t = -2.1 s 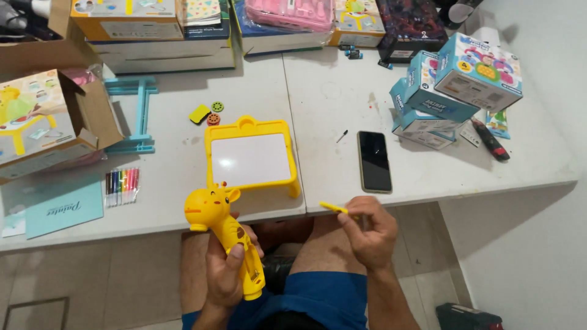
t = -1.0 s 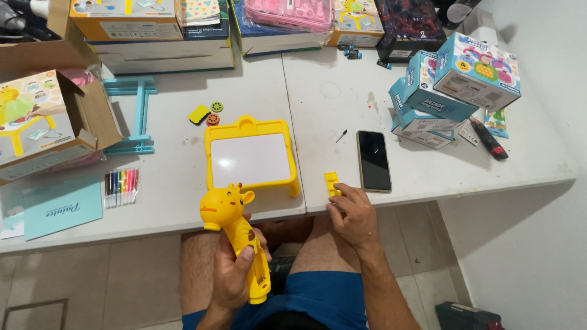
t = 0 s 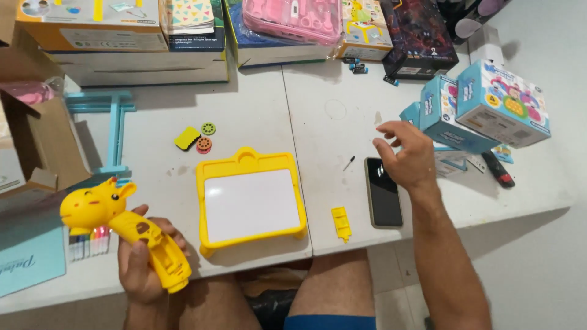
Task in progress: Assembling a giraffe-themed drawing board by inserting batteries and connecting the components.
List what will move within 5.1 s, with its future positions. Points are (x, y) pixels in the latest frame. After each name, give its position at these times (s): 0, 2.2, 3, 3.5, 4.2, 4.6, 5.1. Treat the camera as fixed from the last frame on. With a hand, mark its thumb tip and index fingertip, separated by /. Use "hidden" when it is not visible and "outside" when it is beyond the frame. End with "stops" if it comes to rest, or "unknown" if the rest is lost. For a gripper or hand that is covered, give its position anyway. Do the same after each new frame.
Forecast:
yellow giraffe projector: (130, 227) hidden (119, 211) (131, 216) (234, 302) (224, 294) (206, 290)
right hand: (377, 139)/(377, 130) (386, 83)/(390, 81) (348, 97)/(364, 96) (356, 97)/(357, 105) (285, 328)/(275, 312) (292, 323)/(284, 311) (314, 271)/(311, 284)

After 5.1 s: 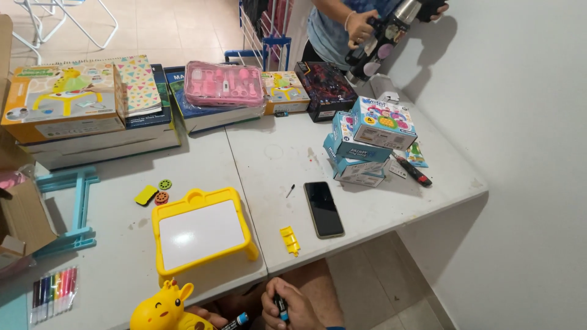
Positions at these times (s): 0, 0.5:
left hand: outside/(167, 301) outside/(156, 315)
right hand: (274, 284)/(273, 296) (245, 329)/(244, 316)

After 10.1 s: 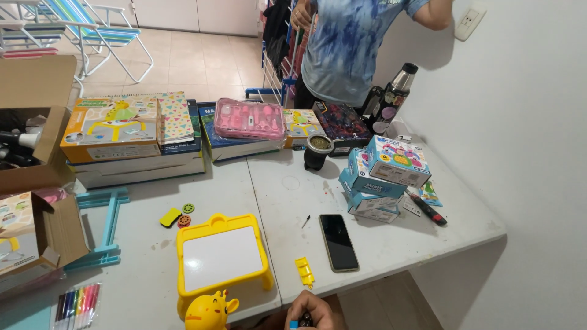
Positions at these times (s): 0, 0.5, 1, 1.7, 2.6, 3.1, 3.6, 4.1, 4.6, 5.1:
yellow giraffe projector: hidden hidden (211, 317) (219, 319) (230, 327) (229, 318) (226, 314) (232, 312) stops
right hand: (293, 323)/(296, 314) (298, 326)/(292, 315) (295, 322)/(292, 316) outside/(278, 329) outside outside outside outside outside outside

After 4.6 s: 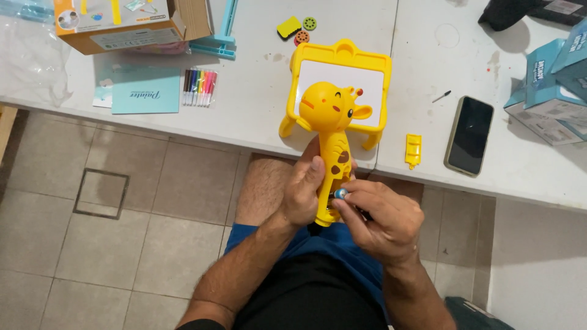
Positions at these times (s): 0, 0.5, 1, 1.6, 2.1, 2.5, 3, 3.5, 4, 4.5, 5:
yellow giraffe projector: (334, 151) (338, 154) (337, 152) (332, 152) (332, 151) (335, 162) (340, 168) (334, 157) (339, 154) (344, 144) (333, 150)
black and blue AA battery: (338, 194) (343, 193) (337, 188) (345, 200) (357, 199) (358, 207) (345, 210) (333, 195) (332, 196) (338, 183) (330, 186)
left hand: (315, 160)/(342, 133) (319, 165)/(346, 136) (315, 160)/(344, 135) (308, 157)/(343, 139) (308, 151)/(343, 138) (313, 172)/(348, 149) (318, 185)/(351, 172) (314, 163)/(343, 141) (317, 155)/(353, 145) (320, 142)/(356, 131) (316, 149)/(345, 129)
right hand: (332, 194)/(341, 199) (339, 192)/(346, 195) (337, 188)/(343, 186) (344, 197)/(361, 206) (359, 195)/(378, 202) (358, 204)/(379, 209) (336, 217)/(353, 215) (334, 196)/(341, 189) (331, 211)/(328, 205) (359, 192)/(354, 171) (386, 208)/(366, 206)

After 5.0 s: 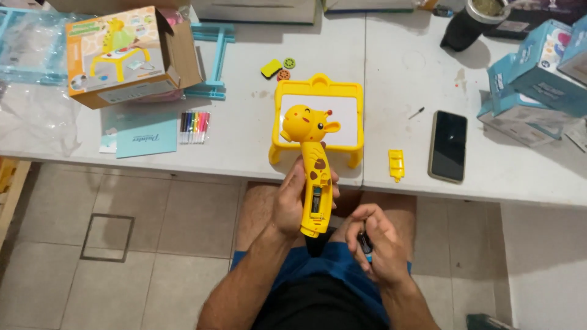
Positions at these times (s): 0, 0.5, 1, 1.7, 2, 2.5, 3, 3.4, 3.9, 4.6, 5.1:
yellow giraffe projector: (315, 167) (291, 198) (284, 190) (296, 189) (301, 190) (303, 192) (299, 189) (302, 188) (298, 183) (296, 186) (292, 184)
black and blue AA battery: (316, 200) (296, 232) (289, 222) hidden hidden hidden hidden hidden hidden hidden hidden
black and blue AA battery: hidden (349, 240) (334, 229) (302, 227) (308, 227) (310, 228) (307, 225) (310, 223) (307, 218) (301, 216) (298, 211)
black and blue AA battery: hidden (360, 240) (345, 236) (343, 226) (342, 223) (334, 215) (336, 216) (335, 210) (340, 210) (354, 204) (353, 214)
left hand: (298, 167)/(324, 147) (275, 200)/(301, 173) (267, 192)/(293, 169) (281, 193)/(306, 177) (284, 194)/(312, 190) (291, 199)/(314, 187) (293, 197)/(311, 178) (314, 205)/(311, 178) (316, 215)/(308, 177) (315, 219)/(309, 172) (309, 209)/(301, 172)
right hand: (372, 217)/(354, 216) (347, 257)/(351, 215) (331, 250)/(325, 205) (304, 242)/(303, 228) (304, 243)/(331, 219) (299, 249)/(319, 208) (303, 247)/(317, 201) (305, 244)/(314, 194) (307, 235)/(318, 186) (351, 200)/(343, 183) (347, 222)/(341, 192)

